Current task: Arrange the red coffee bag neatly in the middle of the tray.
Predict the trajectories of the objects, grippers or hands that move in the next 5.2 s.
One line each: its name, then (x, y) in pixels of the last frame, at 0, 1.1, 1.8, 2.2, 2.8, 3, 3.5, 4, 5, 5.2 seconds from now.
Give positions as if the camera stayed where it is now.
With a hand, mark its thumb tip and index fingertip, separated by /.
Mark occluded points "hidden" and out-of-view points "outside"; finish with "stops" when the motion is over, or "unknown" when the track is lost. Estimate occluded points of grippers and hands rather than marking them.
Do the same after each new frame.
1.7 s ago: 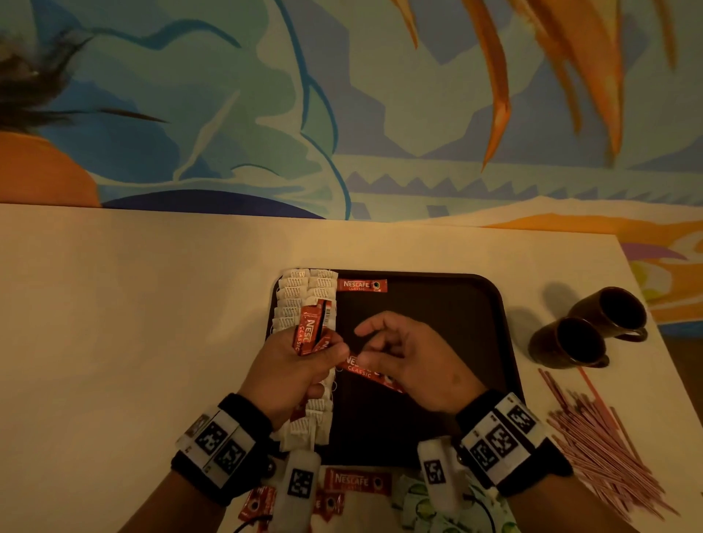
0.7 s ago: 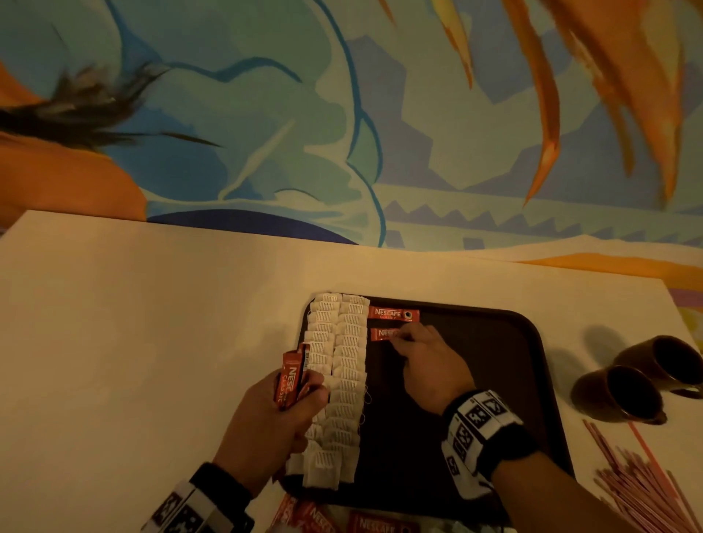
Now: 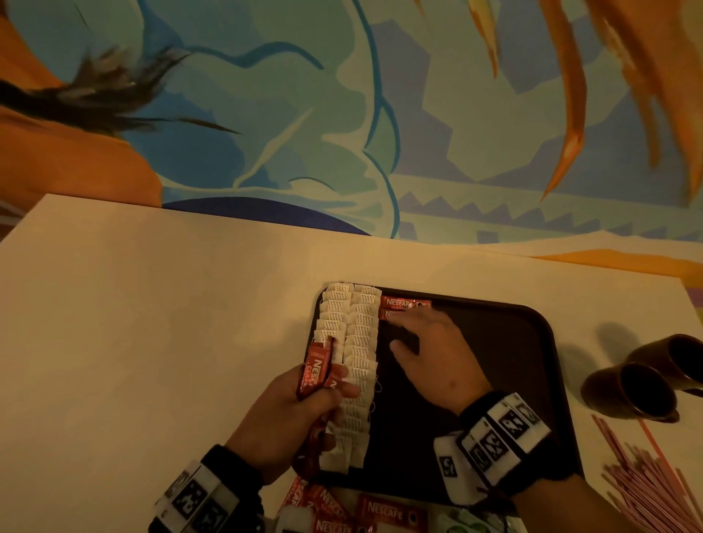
red Nescafe coffee sachet: hidden (417, 383) (429, 395) (411, 365) (416, 349) (414, 348) (402, 327) stops
red Nescafe coffee sachet: hidden hidden hidden hidden hidden hidden hidden hidden (433, 394) (439, 376)
bunch of red Nescafe sachets: (317, 370) (348, 350) (360, 347) (346, 340) (306, 348) (303, 351) (298, 361) (303, 366) (381, 380) (388, 374)
left hand: (341, 389)/(350, 373) (385, 372)/(383, 367) (393, 365)/(387, 368) (375, 352)/(372, 353) (336, 361)/(333, 359) (333, 365)/(330, 361) (328, 376)/(326, 373) (334, 381)/(330, 379) (416, 406)/(412, 393) (421, 397)/(423, 385)
right hand: (391, 340)/(384, 313) (442, 388)/(432, 374) (418, 371)/(419, 333) (430, 371)/(428, 359) (430, 354)/(426, 331) (432, 363)/(412, 342) (418, 357)/(399, 326) (414, 355)/(399, 324) (446, 372)/(445, 346) (437, 384)/(437, 384)

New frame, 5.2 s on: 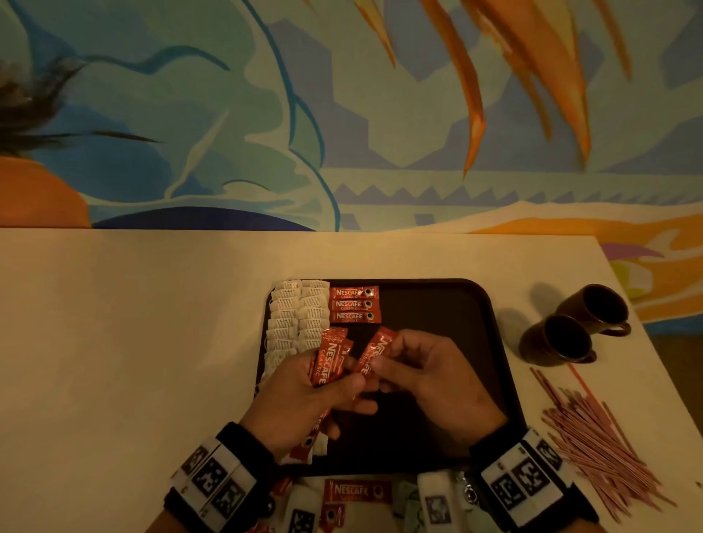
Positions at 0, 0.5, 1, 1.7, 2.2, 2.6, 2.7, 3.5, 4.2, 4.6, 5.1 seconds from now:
red Nescafe coffee sachet: (375, 352) (353, 372) (360, 349) (349, 328) stops
red Nescafe coffee sachet: hidden hidden hidden hidden hidden (300, 368) (307, 373) (366, 370) (354, 360) (374, 357) (363, 359)
bunch of red Nescafe sachets: (331, 358) (308, 344) (263, 350) (250, 361) (256, 359) (289, 382) (295, 387) (308, 366) (315, 348) (298, 348) (259, 359)
left hand: (362, 375)/(365, 363) (336, 356)/(334, 361) (291, 355)/(293, 364) (281, 368)/(282, 374) (288, 367)/(288, 371) (330, 390)/(335, 387) (339, 402)/(345, 396) (329, 376)/(338, 384) (349, 358)/(343, 369) (331, 355)/(326, 371) (288, 367)/(286, 387)
right hand: (377, 361)/(377, 360) (374, 370)/(372, 352) (380, 338)/(378, 324) (366, 350)/(347, 330) (365, 345)/(348, 322) (298, 376)/(297, 347) (302, 376)/(307, 362) (385, 355)/(384, 325) (371, 388)/(369, 374) (402, 362)/(397, 355) (382, 364)/(366, 348)

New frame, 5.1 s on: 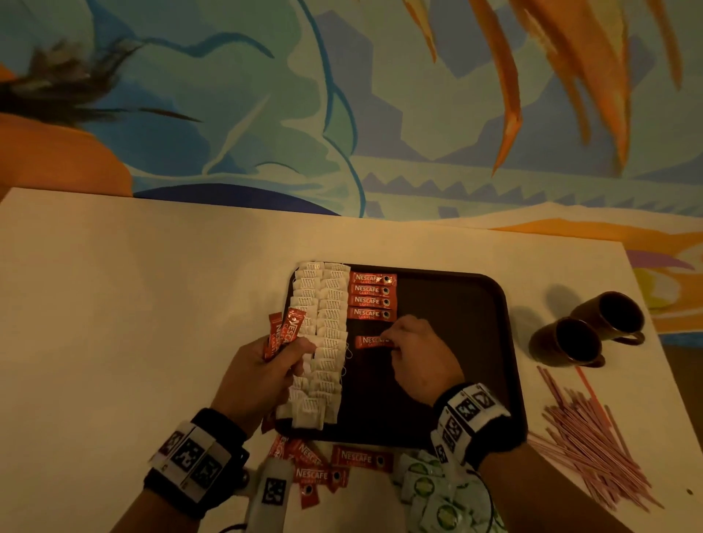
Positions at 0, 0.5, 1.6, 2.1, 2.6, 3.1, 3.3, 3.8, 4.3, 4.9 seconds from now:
red Nescafe coffee sachet: (377, 342) (368, 327) (365, 326) hidden hidden hidden (368, 334) stops
red Nescafe coffee sachet: hidden hidden hidden (359, 331) (373, 361) (385, 359) (372, 348) (376, 353) (367, 339) (366, 335)
bunch of red Nescafe sachets: (283, 333) (287, 318) (294, 319) (330, 350) (347, 347) (335, 331) (318, 327) (297, 335) (283, 343) (279, 350)
left hand: (309, 343)/(306, 360) (311, 328)/(314, 338) (316, 332)/(321, 340) (360, 351)/(369, 354) (366, 345)/(370, 355) (365, 334)/(362, 347) (348, 330)/(339, 345) (324, 334)/(323, 345) (310, 343)/(310, 359) (307, 352)/(307, 365)
right hand: (394, 348)/(381, 332) (384, 359)/(365, 332) (378, 352)/(362, 323) (375, 322)/(374, 322) (373, 336)/(370, 319) (371, 361)/(368, 327) (395, 361)/(394, 348) (400, 351)/(398, 335) (379, 369)/(364, 345) (380, 363)/(367, 338)

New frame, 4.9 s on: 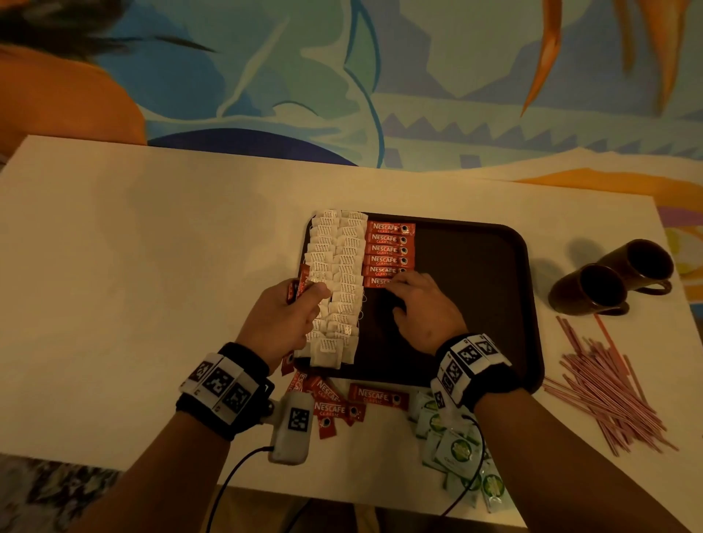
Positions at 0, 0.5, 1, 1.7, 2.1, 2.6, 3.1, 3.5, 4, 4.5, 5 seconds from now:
red Nescafe coffee sachet: hidden hidden (388, 288) (396, 309) (391, 321) (383, 299) (380, 296) (387, 300) stops
red Nescafe coffee sachet: hidden hidden hidden hidden hidden hidden hidden hidden (369, 315) (391, 315) (397, 331)
red Nescafe coffee sachet: hidden hidden hidden hidden hidden hidden hidden hidden (343, 280) (344, 299) (319, 299)
bunch of red Nescafe sachets: (299, 285) (319, 287) (354, 295) (333, 287) (303, 286) (294, 293) (295, 297) (310, 295) hidden hidden hidden
left hand: (327, 286)/(326, 301) (337, 297)/(345, 296) (382, 293)/(395, 294) (370, 290)/(370, 300) (336, 285)/(340, 290) (328, 291)/(332, 298) (328, 294)/(333, 300) (330, 305)/(344, 301) (368, 281)/(385, 267) (369, 304)/(373, 307) (347, 295)/(352, 311)
right hand: (397, 308)/(384, 284) (392, 298)/(381, 273) (393, 279)/(396, 272) (416, 313)/(414, 301) (412, 317)/(404, 301) (397, 328)/(381, 302) (393, 326)/(378, 300) (410, 304)/(402, 275) (363, 335)/(370, 314) (413, 312)/(411, 318) (419, 332)/(416, 317)

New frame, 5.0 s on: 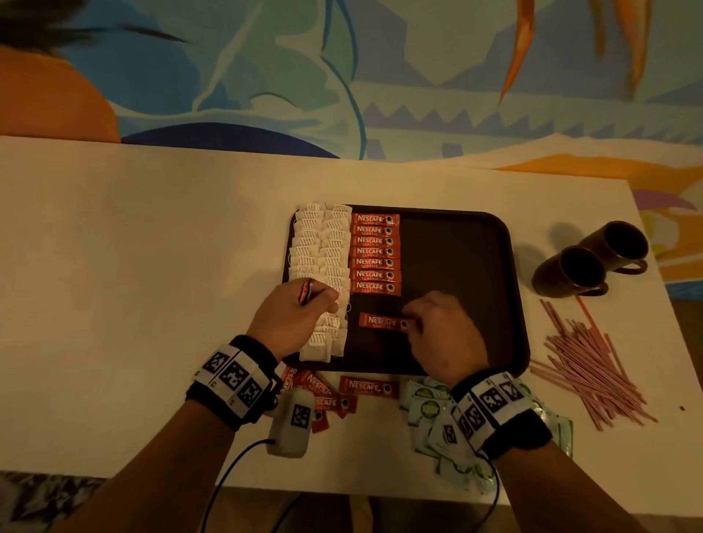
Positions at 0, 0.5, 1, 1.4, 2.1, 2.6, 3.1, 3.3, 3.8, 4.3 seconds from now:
red Nescafe coffee sachet: (386, 322) (370, 307) (370, 302) stops
red Nescafe coffee sachet: (305, 292) (308, 282) (304, 287) (310, 289) (317, 293) (358, 312) (381, 313) (385, 323) (394, 309) (378, 328)
left hand: (333, 287)/(339, 303) (332, 285)/(343, 287) (328, 290)/(339, 290) (333, 296)/(347, 295) (337, 298)/(352, 297) (371, 327)/(381, 333) (359, 306)/(364, 298) (360, 321)/(362, 310) (375, 327)/(369, 320) (348, 309)/(349, 312)
right hand: (407, 321)/(403, 307) (383, 326)/(369, 307) (383, 324)/(371, 303) (386, 323)/(371, 300) (392, 317)/(378, 296) (368, 303)/(368, 298) (400, 318)/(400, 306) (406, 325)/(413, 313) (390, 306)/(387, 300) (401, 323)/(400, 323)

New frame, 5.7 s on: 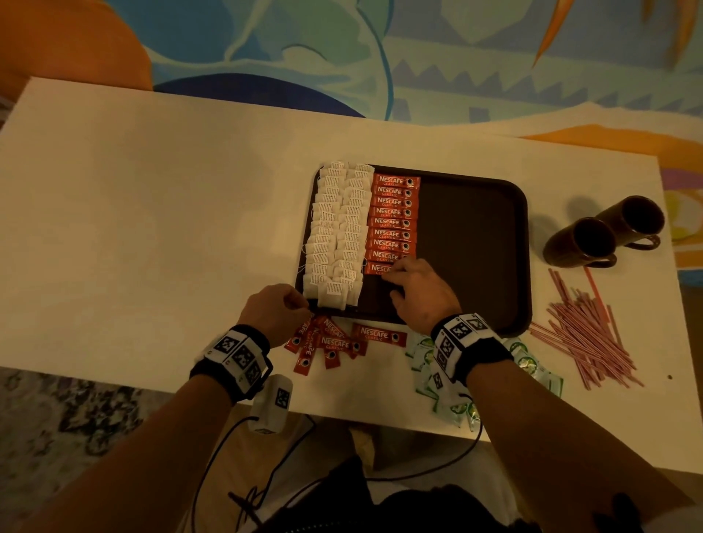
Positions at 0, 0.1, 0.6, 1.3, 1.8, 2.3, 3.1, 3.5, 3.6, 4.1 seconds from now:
bunch of red Nescafe sachets: (325, 341) (325, 341) (325, 341) (332, 336) (334, 334) (332, 339) (309, 298) (350, 307) (350, 305) (357, 284)
red Nescafe coffee sachet: (379, 334) (379, 334) (379, 334) (360, 335) (359, 344) (358, 336) (355, 322) hidden hidden hidden
left hand: (306, 308)/(304, 304) (306, 308)/(304, 305) (308, 314)/(305, 312) (348, 356)/(296, 313) (330, 356)/(300, 312) (305, 354)/(294, 326) (309, 317)/(315, 314) (365, 282)/(381, 293) (368, 279)/(384, 293) (373, 269)/(381, 271)
right hand: (392, 289)/(382, 272) (392, 290)/(382, 272) (391, 292)/(383, 271) (359, 341)/(357, 335) (362, 356)/(362, 339) (344, 331)/(343, 327) (343, 337)/(350, 337) (350, 309)/(349, 307) (352, 306)/(354, 307) (370, 287)/(373, 279)

